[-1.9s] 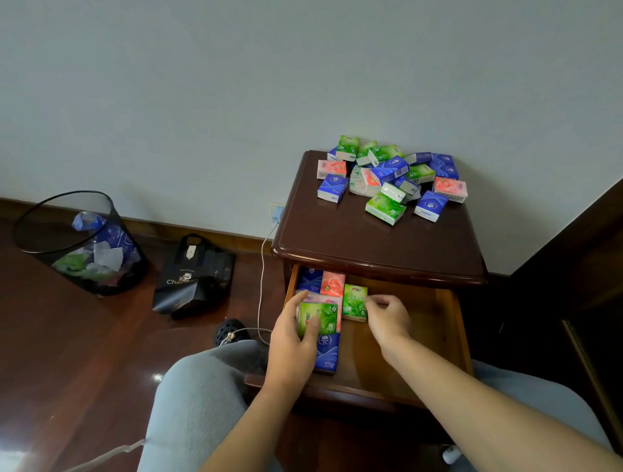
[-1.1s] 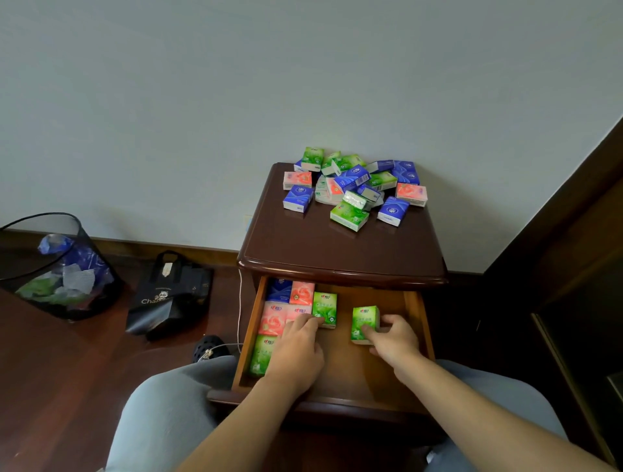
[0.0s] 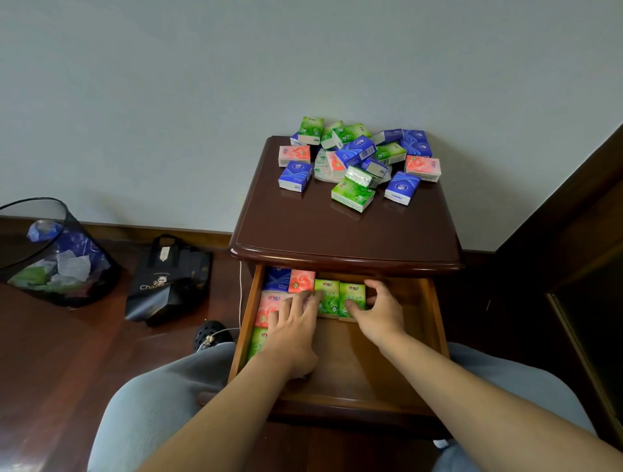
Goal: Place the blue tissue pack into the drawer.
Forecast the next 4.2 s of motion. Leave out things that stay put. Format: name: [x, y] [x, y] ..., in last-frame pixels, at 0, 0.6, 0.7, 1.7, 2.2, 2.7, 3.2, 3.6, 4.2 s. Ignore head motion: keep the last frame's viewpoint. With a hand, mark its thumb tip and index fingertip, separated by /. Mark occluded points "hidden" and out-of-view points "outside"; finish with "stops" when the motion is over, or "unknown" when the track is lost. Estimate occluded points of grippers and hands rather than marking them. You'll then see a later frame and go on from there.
blue tissue pack: [402, 188] [402, 188] [402, 188] [409, 197] [402, 211] [403, 211] [396, 272] [356, 340] [326, 336]
green tissue pack: [358, 176] [358, 176] [358, 176] [358, 176] [365, 177] [357, 191] [315, 290] [275, 332] [278, 330]
left hand: [312, 352]/[319, 288] [324, 332]/[333, 289] [328, 322]/[334, 285] [352, 247]/[343, 220] [377, 183]/[346, 155] [367, 205]/[345, 176] [339, 294]/[308, 278] [296, 344]/[264, 316] [294, 344]/[265, 315]
right hand: [348, 300]/[366, 280] [349, 297]/[371, 281] [355, 290]/[375, 283] [381, 214]/[408, 205] [390, 218]/[415, 203] [389, 218]/[420, 201] [390, 268]/[396, 255] [346, 348]/[359, 330] [325, 335]/[337, 333]

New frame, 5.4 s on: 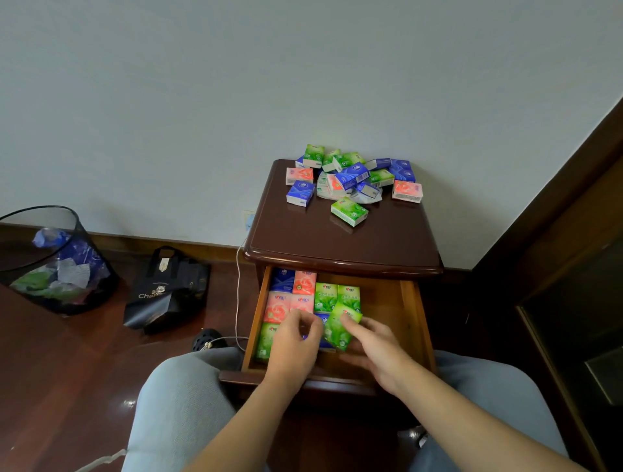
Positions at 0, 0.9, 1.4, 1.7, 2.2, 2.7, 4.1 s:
green tissue pack: [325, 297] [325, 297] [328, 289] [326, 281] [326, 281] [326, 281] hidden
green tissue pack: [349, 297] [349, 297] [350, 289] [349, 282] [347, 282] [347, 282] hidden
blue tissue pack: [322, 328] [322, 328] [324, 319] [324, 304] [326, 290] stops
green tissue pack: [342, 325] [349, 331] [345, 324] [343, 309] [348, 305] [350, 303] [349, 288]
left hand: [319, 321]/[318, 323] [312, 341]/[307, 316] [314, 347]/[312, 314] [313, 348]/[312, 314] [313, 346]/[312, 315] [313, 348]/[311, 313] [311, 248]/[301, 225]
right hand: [337, 319]/[340, 320] [331, 345]/[351, 300] [324, 338]/[321, 296] [323, 322]/[323, 282] [331, 328]/[354, 286] [334, 316]/[361, 296] [353, 237]/[373, 221]

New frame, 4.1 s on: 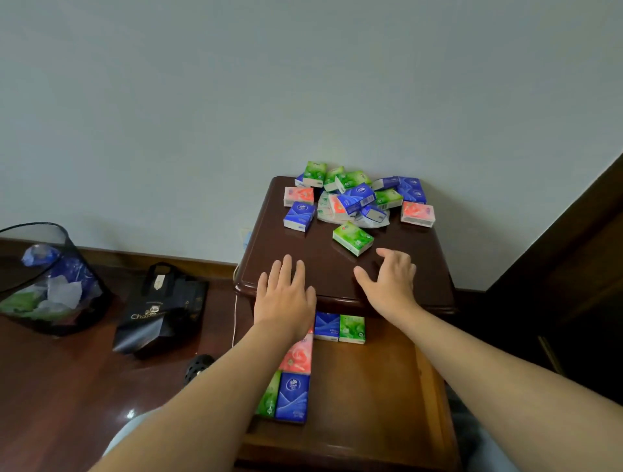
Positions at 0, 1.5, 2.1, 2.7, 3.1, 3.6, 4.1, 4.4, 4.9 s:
green tissue pack: [352, 238] [352, 246] [361, 337] [334, 367] [326, 353] stops
blue tissue pack: [299, 216] [302, 233] [277, 343] [280, 365] [275, 369] [285, 374] [359, 367] [360, 366] [351, 357]
left hand: [309, 283]/[298, 255] [304, 246]/[291, 222] [289, 359]/[260, 326] [299, 374]/[269, 329] [294, 369]/[268, 343] [287, 353]/[284, 353] [322, 373]/[323, 343] [336, 385]/[337, 354] [333, 390]/[336, 352]
right hand: [356, 269]/[379, 251] [342, 248]/[359, 237] [345, 337]/[358, 324] [333, 368]/[346, 363] [331, 358]/[338, 351] [337, 347]/[338, 340] [356, 366]/[369, 362] [357, 371]/[375, 357] [352, 362]/[366, 342]

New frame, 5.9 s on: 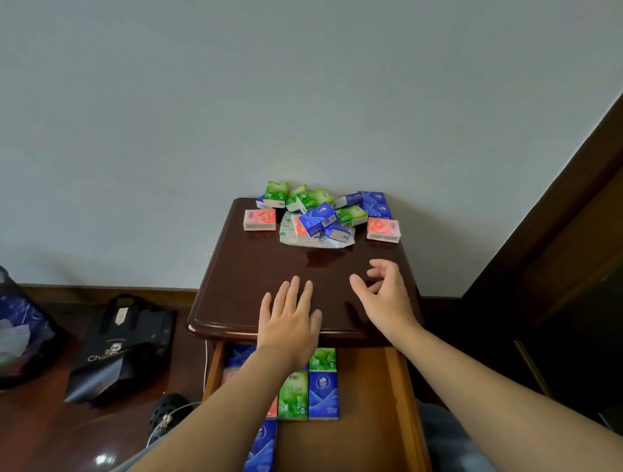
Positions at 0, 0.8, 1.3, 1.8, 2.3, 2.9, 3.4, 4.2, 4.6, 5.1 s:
blue tissue pack: [318, 219] [321, 217] [286, 262] [283, 373] [245, 432] [244, 423] [241, 426] [242, 428] [263, 434] [290, 452]
blue tissue pack: [338, 233] [338, 234] [352, 251] [344, 348] [328, 441] [331, 457] [296, 460] [292, 448] stops
left hand: [316, 306]/[306, 276] [314, 236]/[308, 218] [292, 265]/[280, 262] [288, 379]/[265, 353] [252, 423]/[234, 403] [249, 420]/[229, 398] [245, 420]/[224, 396] [242, 416]/[220, 395] [255, 425]/[244, 405] outside/[289, 427]
right hand: [354, 275]/[371, 261] [332, 242]/[340, 224] [353, 260]/[367, 255] [346, 369]/[354, 342] [312, 415]/[314, 417] [294, 432]/[322, 418] [289, 455]/[313, 444] [302, 399]/[309, 410] [269, 416]/[276, 403] [265, 438]/[285, 397]

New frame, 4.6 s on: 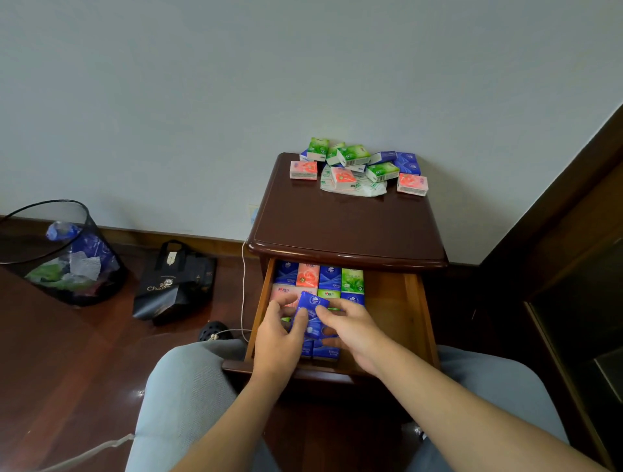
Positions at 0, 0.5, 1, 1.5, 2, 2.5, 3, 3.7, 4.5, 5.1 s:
blue tissue pack: [311, 314] [332, 325] [363, 344] [357, 344] [352, 343] stops
pink tissue pack: [413, 185] [413, 185] [413, 185] [413, 185] [413, 185] [413, 185] [413, 185] [413, 185] [398, 211] [356, 215]
left hand: [305, 310]/[297, 296] [342, 346]/[331, 313] [324, 341]/[320, 318] [323, 352]/[322, 325] [324, 352]/[322, 322] [328, 353]/[323, 322] [339, 334]/[327, 317] [344, 237]/[328, 215] [352, 227]/[330, 205] [316, 194]/[300, 169]
right hand: [314, 308]/[318, 304] [313, 316]/[325, 299] [351, 336]/[373, 318] [347, 349]/[372, 323] [348, 344]/[370, 322] [346, 333]/[364, 325] [356, 315]/[370, 316] [388, 228]/[409, 205] [387, 212]/[408, 207] [343, 222]/[354, 198]

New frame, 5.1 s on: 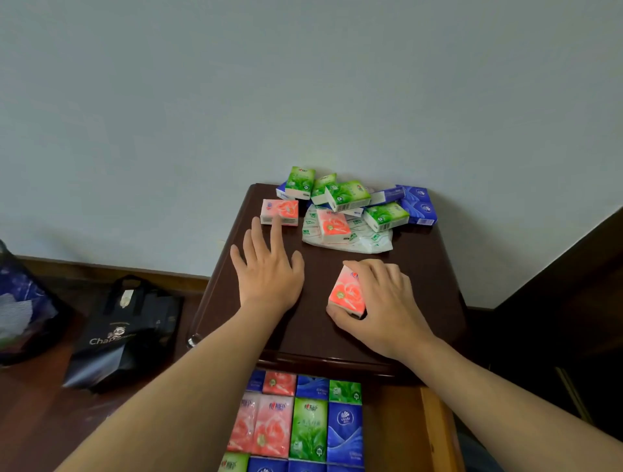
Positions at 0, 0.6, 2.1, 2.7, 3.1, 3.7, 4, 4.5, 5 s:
pink tissue pack: [350, 290] [350, 290] [395, 420] [377, 413] [379, 427] [384, 437] [384, 437] [384, 423] [401, 445]
pink tissue pack: [279, 211] [279, 235] outside outside outside [416, 469] [423, 451] [412, 421] [422, 438]
left hand: [294, 252]/[272, 216] [295, 236]/[271, 233] outside/[310, 466] outside/[306, 469] outside/[309, 445] [372, 460]/[373, 439] outside/[383, 426] [377, 460]/[393, 414] [396, 431]/[397, 410]
right hand: [331, 304]/[348, 262] [331, 307]/[348, 265] [396, 423]/[410, 401] [385, 413]/[397, 405] [377, 441]/[384, 408] outside/[414, 431] outside/[420, 411] [403, 443]/[406, 388] [423, 428]/[435, 421]

